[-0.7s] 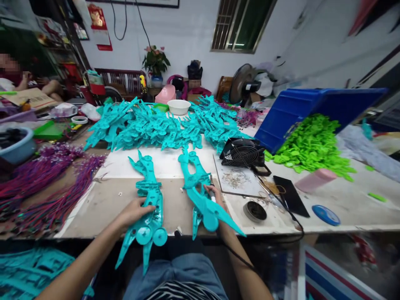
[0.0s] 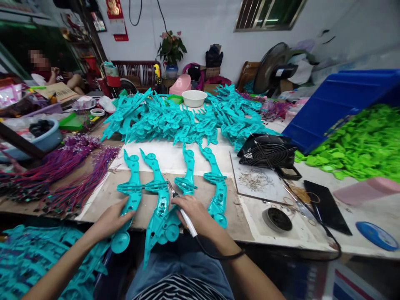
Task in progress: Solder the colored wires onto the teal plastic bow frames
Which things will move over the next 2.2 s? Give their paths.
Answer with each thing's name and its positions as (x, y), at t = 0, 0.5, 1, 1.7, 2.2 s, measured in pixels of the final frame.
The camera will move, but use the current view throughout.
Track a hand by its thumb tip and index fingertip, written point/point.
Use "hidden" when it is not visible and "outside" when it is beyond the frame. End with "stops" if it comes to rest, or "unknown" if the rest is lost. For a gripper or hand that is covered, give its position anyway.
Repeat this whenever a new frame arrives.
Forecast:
white soldering iron: (186, 219) (212, 216) (213, 212) (212, 201) (212, 195)
teal plastic bow frame: (131, 198) (160, 190) (157, 187) stops
teal plastic bow frame: (160, 196) (186, 198) (187, 186) (189, 179) (189, 179)
teal plastic bow frame: (188, 185) (205, 189) (207, 185) (209, 179) (209, 179)
left hand: (135, 210)/(135, 198) (161, 200)/(162, 192) (185, 210)/(185, 195) (180, 116)/(174, 113) (174, 110)/(167, 102)
right hand: (181, 212)/(170, 204) (209, 208)/(193, 197) (210, 206)/(194, 195) unknown

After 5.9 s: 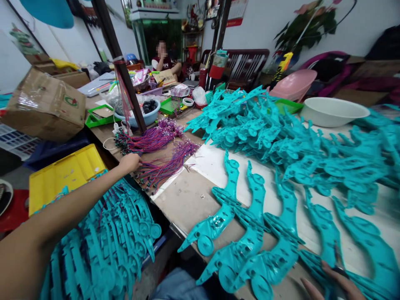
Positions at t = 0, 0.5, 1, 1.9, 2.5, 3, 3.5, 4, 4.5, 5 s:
white soldering iron: hidden outside outside (296, 243) (309, 256) (316, 263) (270, 232) (241, 231) (275, 286) outside
thin red and blue wire: (141, 164) (156, 132) (173, 143) (254, 196) (250, 196) (206, 210) (201, 210) (215, 198) (214, 201) (219, 204)
left hand: (141, 165)/(141, 165) (164, 119)/(165, 124) unknown

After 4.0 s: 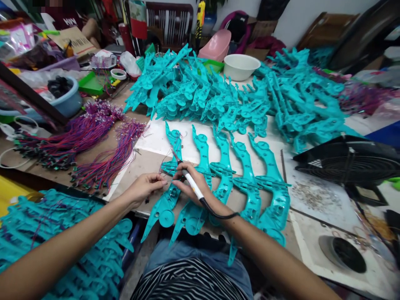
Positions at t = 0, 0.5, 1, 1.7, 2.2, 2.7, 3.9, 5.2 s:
white soldering iron: (193, 185) (217, 212) (223, 230) (220, 233) (229, 214) (202, 195) (224, 234) (223, 237)
thin red and blue wire: (168, 168) (170, 171) (175, 171) (175, 171) (176, 170) (176, 169) (168, 178) (169, 180)
left hand: (171, 184)/(164, 185) (170, 189)/(168, 191) (173, 189)/(174, 190) (172, 189)/(173, 190) (172, 189)/(173, 190) (172, 189)/(174, 190) (164, 194)/(164, 196) (165, 196)/(166, 198)
right hand: (175, 179)/(176, 171) (192, 193)/(187, 184) (198, 205)/(190, 204) (196, 208)/(189, 206) (205, 192)/(200, 183) (187, 182)/(181, 172) (196, 210)/(189, 207) (195, 213)/(187, 209)

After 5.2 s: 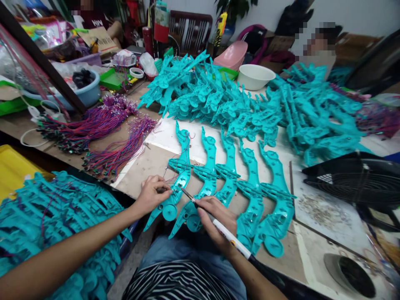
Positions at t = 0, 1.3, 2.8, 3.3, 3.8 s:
white soldering iron: (226, 233) (240, 194) (241, 186) (240, 188) (245, 187)
thin red and blue wire: (174, 177) (163, 173) stops
thin red and blue wire: hidden hidden (119, 147) (119, 114) (141, 31)
left hand: (169, 191)/(170, 193) (111, 149)/(113, 144) (119, 148)/(113, 144) (122, 103)/(114, 107) (141, 24)/(143, 25)
right hand: (200, 208)/(192, 203) (224, 181)/(224, 170) (229, 176)/(230, 166) (230, 177)/(229, 167) (236, 175)/(235, 165)

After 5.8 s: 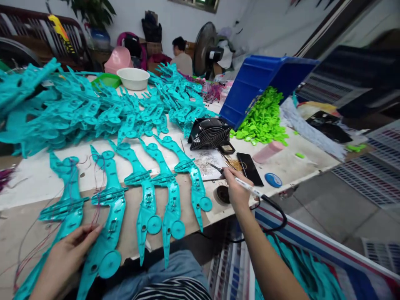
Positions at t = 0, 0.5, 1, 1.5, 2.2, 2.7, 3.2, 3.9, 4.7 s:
white soldering iron: (242, 183) (239, 172) (227, 194) (161, 235) (164, 232) (146, 210) (148, 210) (129, 226) (159, 248)
thin red and blue wire: hidden hidden (101, 196) (103, 196) (103, 197) (104, 196) (103, 196) (102, 199) (105, 208)
right hand: (225, 168)/(221, 169) (224, 161)/(220, 161) (201, 177)/(197, 175) (135, 225)/(125, 228) (138, 221)/(129, 224) (125, 203)/(116, 196) (129, 203)/(121, 195) (115, 215)/(97, 207) (129, 239)/(120, 244)

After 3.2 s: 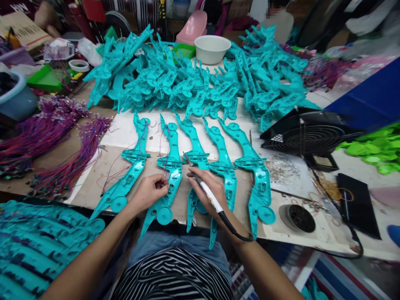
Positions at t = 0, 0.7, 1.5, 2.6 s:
white soldering iron: (209, 194) (188, 200) (220, 236) (220, 235)
thin red and blue wire: (168, 163) (169, 166) (165, 174) (165, 174)
left hand: (168, 187)/(168, 188) (167, 186)/(169, 177) (163, 192)/(164, 194) (162, 192)/(164, 194)
right hand: (191, 179)/(186, 169) (176, 184)/(166, 171) (189, 211)/(181, 211) (190, 211)/(182, 212)

